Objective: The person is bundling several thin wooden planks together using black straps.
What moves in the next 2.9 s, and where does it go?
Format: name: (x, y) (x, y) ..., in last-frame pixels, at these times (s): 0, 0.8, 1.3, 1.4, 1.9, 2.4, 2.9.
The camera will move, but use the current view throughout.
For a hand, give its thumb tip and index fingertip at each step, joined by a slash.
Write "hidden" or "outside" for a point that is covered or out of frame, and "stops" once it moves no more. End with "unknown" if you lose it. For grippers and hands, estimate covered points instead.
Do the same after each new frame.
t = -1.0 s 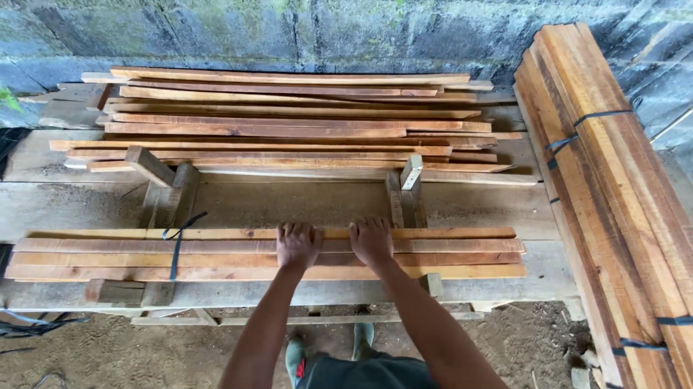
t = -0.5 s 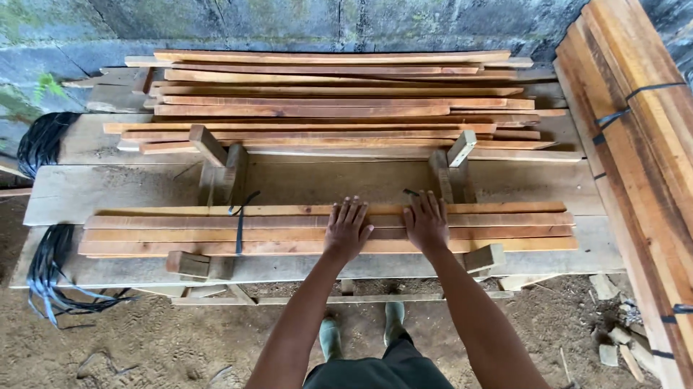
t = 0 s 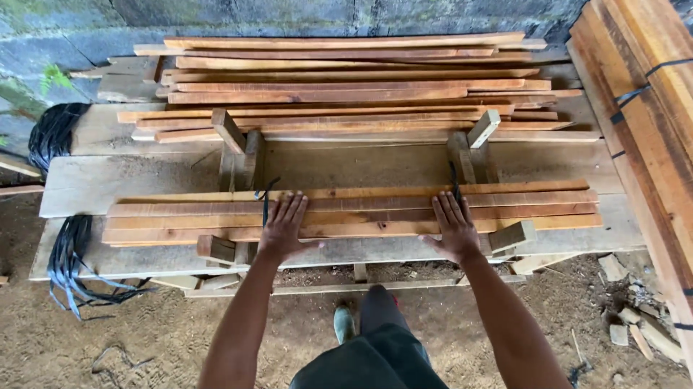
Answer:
strapped bundle of thin wooden planks: (353, 214) (346, 215) (345, 179) (346, 175) (347, 183) stops
left hand: (319, 245)/(308, 197) (288, 236)/(302, 197) (282, 185)/(281, 168) (279, 180)/(273, 155) (279, 195)/(273, 167) (344, 195)/(340, 169) (303, 192)/(307, 165)
right hand: (419, 234)/(432, 197) (442, 229)/(429, 197) (455, 185)/(448, 164) (453, 186)/(450, 152) (439, 193)/(452, 163) (381, 193)/(389, 169) (418, 189)/(421, 158)

